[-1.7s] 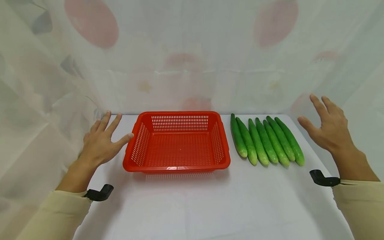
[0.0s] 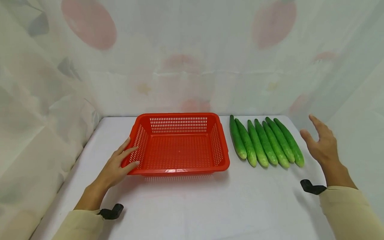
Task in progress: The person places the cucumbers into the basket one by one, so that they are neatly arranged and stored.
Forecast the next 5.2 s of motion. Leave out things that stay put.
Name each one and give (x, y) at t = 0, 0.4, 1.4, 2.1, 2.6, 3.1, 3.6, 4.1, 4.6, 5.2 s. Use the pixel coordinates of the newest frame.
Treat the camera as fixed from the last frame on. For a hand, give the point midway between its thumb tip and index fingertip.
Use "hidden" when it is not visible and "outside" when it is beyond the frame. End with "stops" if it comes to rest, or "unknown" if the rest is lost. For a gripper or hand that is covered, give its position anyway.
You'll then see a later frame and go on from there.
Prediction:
green cucumber: (290, 141) (290, 141) (290, 141) (289, 139) (294, 139) (297, 134) (293, 131) (281, 125) (269, 124) (253, 125)
right hand: (306, 123) (306, 127) (298, 142) (298, 147) (303, 149) (306, 146) (305, 141) (297, 135) (288, 134) (273, 133)

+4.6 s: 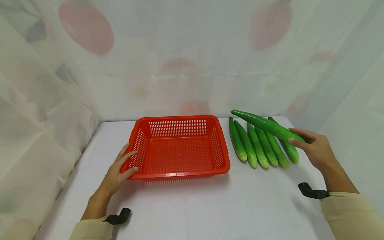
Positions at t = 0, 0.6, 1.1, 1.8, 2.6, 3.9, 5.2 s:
green cucumber: (268, 126) (252, 128) (233, 131) (204, 139) (186, 153) (185, 165) (182, 147)
right hand: (288, 135) (273, 135) (255, 136) (224, 141) (202, 152) (190, 164) (199, 147)

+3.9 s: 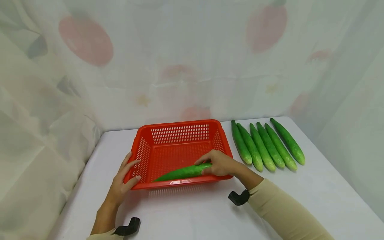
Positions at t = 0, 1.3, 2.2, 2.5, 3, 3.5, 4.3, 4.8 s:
green cucumber: (187, 173) (180, 156) stops
right hand: (194, 171) (202, 152) (244, 135) (259, 133) (283, 131) (297, 132) (302, 138) (298, 142)

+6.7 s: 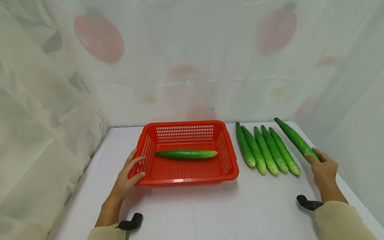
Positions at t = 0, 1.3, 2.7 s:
green cucumber: (297, 140) (276, 129) (216, 144)
right hand: (307, 150) (294, 139) (237, 148)

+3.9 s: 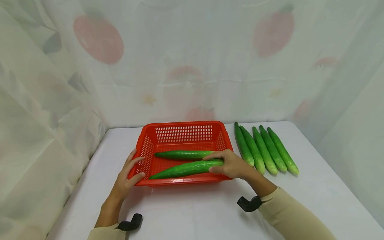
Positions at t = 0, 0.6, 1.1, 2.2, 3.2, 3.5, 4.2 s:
right hand: (201, 166) (199, 170) (199, 165) (230, 149) (278, 140) (286, 140) (293, 144)

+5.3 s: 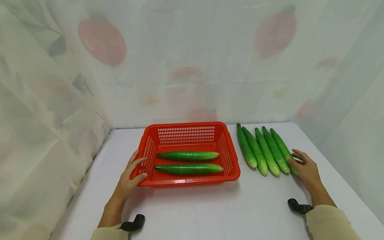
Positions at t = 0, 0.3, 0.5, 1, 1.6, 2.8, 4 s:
green cucumber: (285, 151) (285, 151) (285, 151) (287, 151) (293, 148) (283, 137) (239, 141)
right hand: (288, 154) (288, 155) (289, 156) (293, 157) (302, 156) (299, 146) (257, 146)

